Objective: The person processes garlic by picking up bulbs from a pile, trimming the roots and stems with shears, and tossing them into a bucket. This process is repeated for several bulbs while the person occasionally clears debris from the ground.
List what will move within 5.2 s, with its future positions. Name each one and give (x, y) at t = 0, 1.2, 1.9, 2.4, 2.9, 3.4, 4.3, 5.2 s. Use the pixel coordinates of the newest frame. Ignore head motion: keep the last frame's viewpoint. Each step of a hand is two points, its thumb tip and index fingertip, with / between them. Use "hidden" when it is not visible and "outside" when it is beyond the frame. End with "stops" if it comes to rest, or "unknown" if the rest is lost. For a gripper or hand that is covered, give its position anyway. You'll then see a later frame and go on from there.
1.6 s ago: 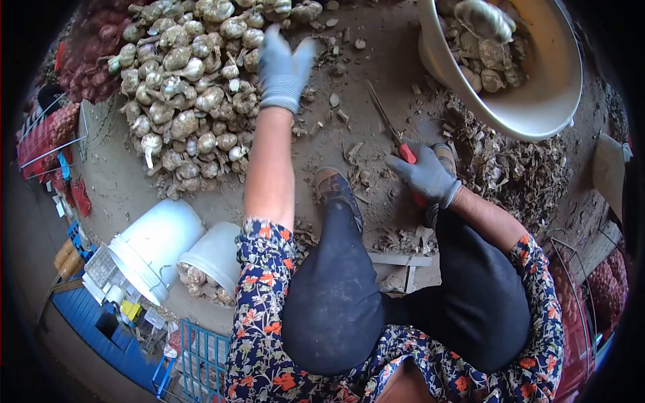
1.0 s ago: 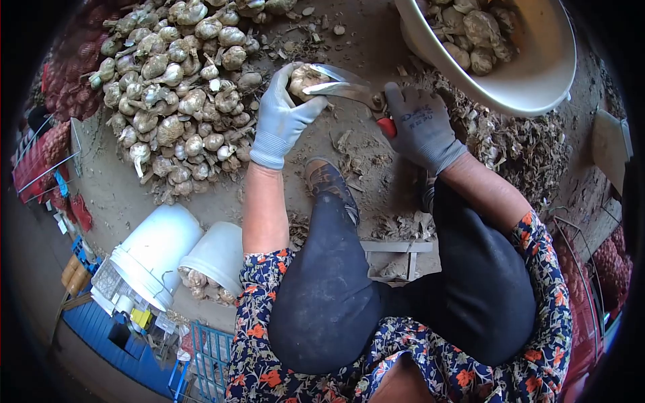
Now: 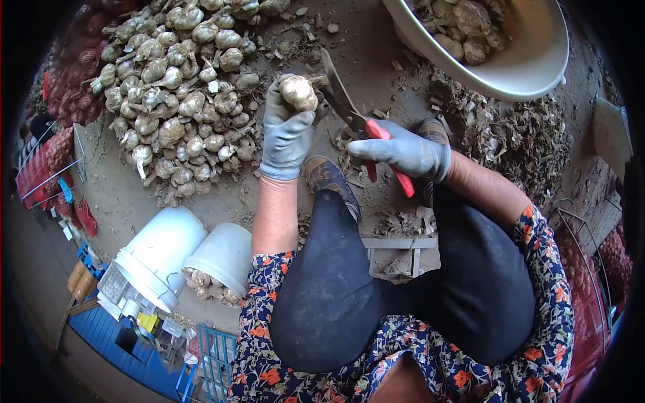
red-handled shears: (363, 125) (340, 109) (356, 103) (357, 112) (368, 114) (367, 114) (381, 122) (371, 117)
garlic bulb: hidden (274, 79) (278, 86) (288, 90) (291, 96) (306, 100) hidden hidden
garlic bulb: hidden hidden hidden hidden hidden hidden (213, 100) (272, 102)
left hand: (313, 116)/(291, 77) (271, 87)/(279, 75) (299, 98)/(272, 69) (309, 103)/(275, 72) (318, 104)/(285, 85) (339, 113)/(300, 83) (239, 104)/(216, 99) (287, 110)/(277, 82)
right hand: (349, 150)/(361, 155) (337, 137)/(349, 120) (370, 124)/(377, 98) (368, 134)/(381, 112) (378, 134)/(386, 117) (379, 136)/(386, 110) (380, 142)/(394, 133) (366, 141)/(379, 124)

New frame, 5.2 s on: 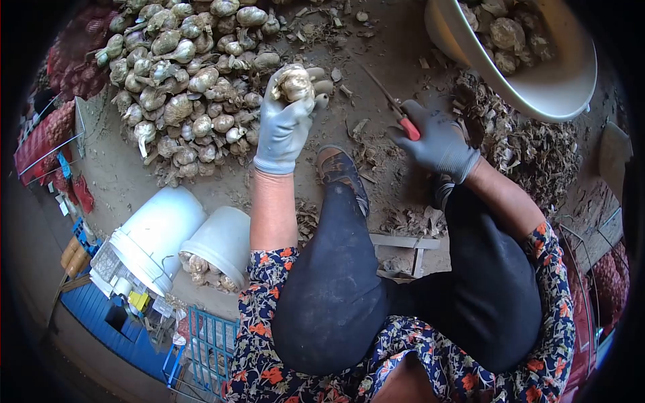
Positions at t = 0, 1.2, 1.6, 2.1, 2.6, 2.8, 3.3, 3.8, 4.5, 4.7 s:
red-handled shears: (399, 114) (405, 106) (392, 79) (383, 93) (392, 103) (407, 101) (408, 119) (398, 131) (400, 134) (413, 134)
garlic bulb: (292, 85) (528, 15) hidden hidden hidden hidden hidden hidden hidden hidden
large garlic bulb: hidden (249, 19) (293, 49) (299, 61) (323, 75) (325, 79) (329, 107) (325, 107) (335, 115) (331, 106)
left hand: (315, 96)/(305, 64) (264, 23)/(241, 9) (307, 57)/(286, 26) (328, 75)/(281, 41) (344, 85)/(311, 52) (354, 95)/(323, 61) (344, 139)/(338, 84) (343, 131)/(333, 87) (346, 135)/(347, 96) (345, 125)/(343, 89)
right hand: (392, 137)/(406, 122) (402, 128)/(418, 119) (396, 103)/(409, 89) (397, 120)/(407, 96) (401, 130)/(412, 113) (411, 124)/(422, 105) (421, 135)/(425, 109) (410, 155)/(417, 132) (410, 159)/(421, 143) (416, 151)/(426, 136)

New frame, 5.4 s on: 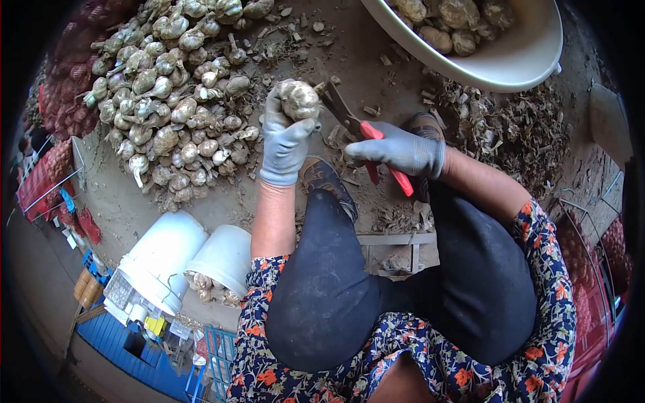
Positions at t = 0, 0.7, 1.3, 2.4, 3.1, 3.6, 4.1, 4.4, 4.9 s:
red-handled shears: (357, 127) (371, 126) (322, 114) (385, 122) (362, 118) (363, 123) (367, 125) (383, 122) (385, 128)
large garlic bulb: (299, 100) outside hidden hidden hidden hidden hidden hidden hidden
brownish garlic bulb: (237, 86) (236, 87) (280, 113) (321, 114) (283, 110) (294, 107) (301, 112) (290, 116) (318, 110)
left hand: (310, 121)/(289, 83) (250, 88)/(233, 87) (287, 121)/(270, 99) (329, 131)/(314, 103) (305, 121)/(272, 89) (316, 120)/(284, 89) (327, 129)/(301, 93) (314, 128)/(290, 94) (344, 125)/(326, 94)
right hand: (348, 154)/(358, 160) (370, 146)/(385, 152) (331, 134)/(339, 122) (384, 142)/(400, 146) (373, 136)/(381, 111) (381, 146)/(384, 123) (380, 148)/(385, 125) (387, 140)/(394, 120) (382, 140)/(392, 132)

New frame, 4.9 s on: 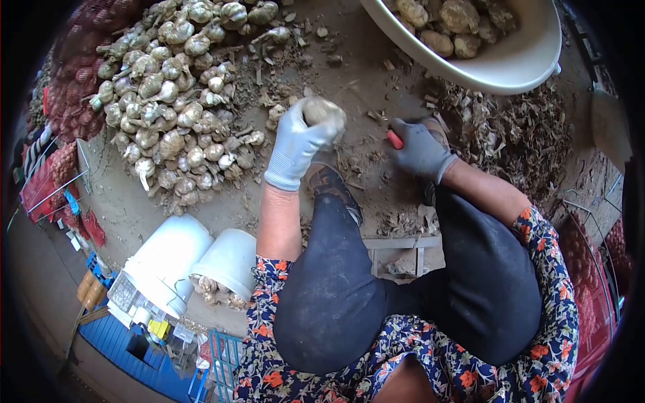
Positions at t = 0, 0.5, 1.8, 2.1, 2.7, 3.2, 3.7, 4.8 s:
red-handled shears: (389, 132) (386, 121) (379, 108) (362, 119) (386, 124) (360, 120) (352, 123) (376, 125)
small garlic bulb: (278, 34) (271, 29) (286, 85) (305, 87) hidden hidden hidden hidden
garlic bulb: hidden hidden hidden hidden hidden (294, 111) (291, 107) (282, 106)
left hand: (349, 129)/(331, 99) (283, 40)/(274, 30) (298, 90)/(290, 76) (311, 92)/(305, 78) (277, 103)/(263, 120) (306, 124)/(290, 95) (308, 115)/(281, 94) (300, 111)/(287, 97)
right hand: (386, 144)/(396, 136) (385, 139)/(395, 131) (373, 128)/(385, 115) (357, 142)/(374, 136) (381, 147)/(397, 149) (374, 138)/(382, 120) (362, 142)/(373, 125) (373, 143)/(384, 127)

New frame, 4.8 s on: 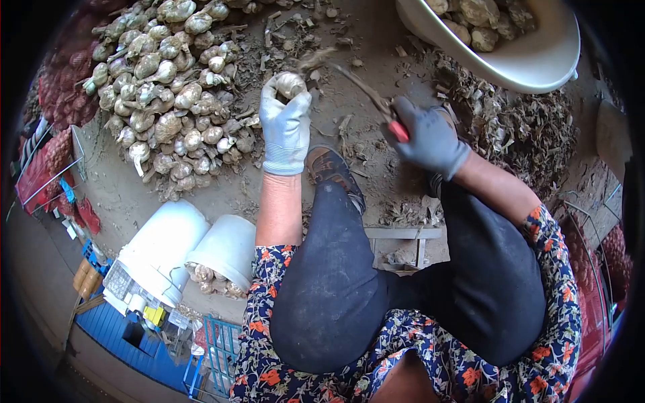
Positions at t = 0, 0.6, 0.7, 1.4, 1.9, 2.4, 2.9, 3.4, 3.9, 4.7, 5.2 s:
red-handled shears: (388, 112) (392, 117) (387, 108) (387, 108) (392, 96) (401, 89) (376, 105) (374, 105) (373, 108) (382, 111) (409, 112)
garlic bulb: (290, 86) (381, 8) outside hidden hidden hidden hidden hidden hidden hidden hidden
garlic bulb: hidden hidden hidden hidden outside (311, 81) (308, 86) (308, 97) (310, 98) (327, 112) (299, 82)
left hand: (309, 92)/(295, 77) (400, 50)/outside (352, 15)/outside outside outside (314, 94)/(306, 64) (323, 98)/(294, 74) (319, 115)/(302, 72) (327, 112)/(311, 77) (331, 137)/(328, 90) (309, 102)/(299, 65)
right hand: (385, 130)/(396, 114) (378, 130)/(390, 129) (380, 126)/(394, 126) (385, 134)/(396, 128) (386, 117)/(399, 117) (397, 110)/(406, 103) (386, 124)/(396, 107) (390, 126)/(396, 97) (385, 129)/(393, 111) (396, 130)/(397, 104) (403, 128)/(414, 115)

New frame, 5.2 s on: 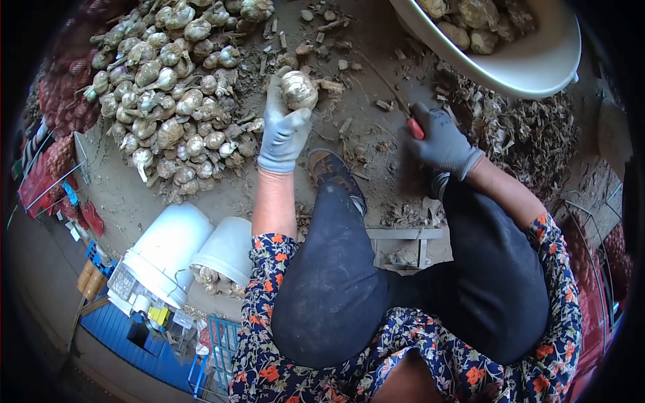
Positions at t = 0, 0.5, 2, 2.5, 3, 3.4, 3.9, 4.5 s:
red-handled shears: (408, 117) (370, 109) (374, 109) (375, 111) (385, 128) (381, 109) (392, 110) (392, 95)
garlic bulb: (298, 90) (325, 82) hidden hidden hidden hidden hidden hidden
large garlic bulb: (256, 8) (256, 8) (306, 104) (309, 104) (280, 84) (290, 74) (509, 1) (509, 1)
left hand: (308, 110)/(298, 73) (348, 95)/(306, 64) (326, 122)/(298, 67) (329, 124)/(302, 74) (262, 102)/(279, 73) (286, 76)/(290, 55) (261, 52)/(254, 35) outside
right hand: (402, 133)/(413, 120) (359, 129)/(376, 125) (388, 123)/(391, 100) (385, 122)/(394, 104) (381, 152)/(393, 137) (377, 121)/(392, 101) (388, 129)/(400, 116) (387, 113)/(400, 103)

